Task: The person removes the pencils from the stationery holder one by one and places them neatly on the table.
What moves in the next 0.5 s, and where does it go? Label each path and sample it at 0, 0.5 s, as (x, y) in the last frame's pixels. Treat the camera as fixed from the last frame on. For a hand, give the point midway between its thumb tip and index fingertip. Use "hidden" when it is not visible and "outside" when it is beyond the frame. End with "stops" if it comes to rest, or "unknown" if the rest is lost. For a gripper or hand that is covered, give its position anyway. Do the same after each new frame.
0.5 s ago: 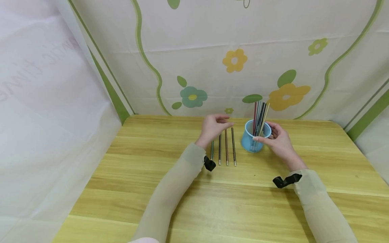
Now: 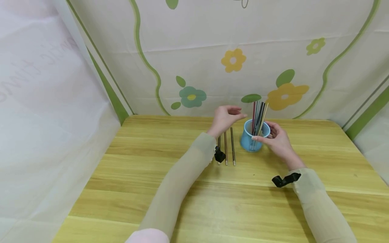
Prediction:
left hand: (246, 112) (256, 111)

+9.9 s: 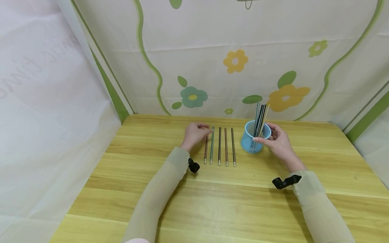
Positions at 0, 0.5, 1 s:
left hand: (212, 128) (236, 113) (255, 108)

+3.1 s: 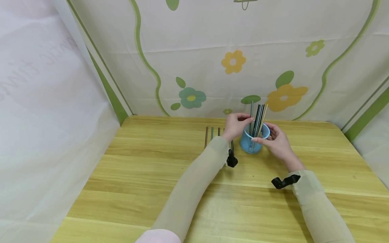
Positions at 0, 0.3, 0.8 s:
left hand: (254, 117) (254, 115) (250, 107)

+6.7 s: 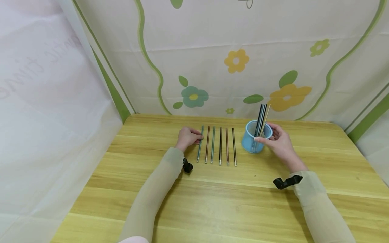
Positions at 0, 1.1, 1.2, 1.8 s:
left hand: (202, 136) (207, 127) (213, 124) (241, 107)

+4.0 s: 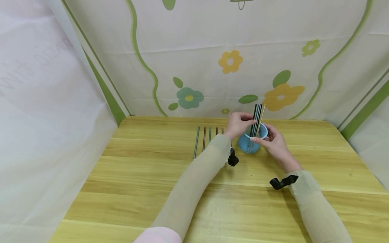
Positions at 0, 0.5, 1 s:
black pencil: (253, 121) (247, 117) (239, 109)
left hand: (257, 119) (251, 109) (240, 100)

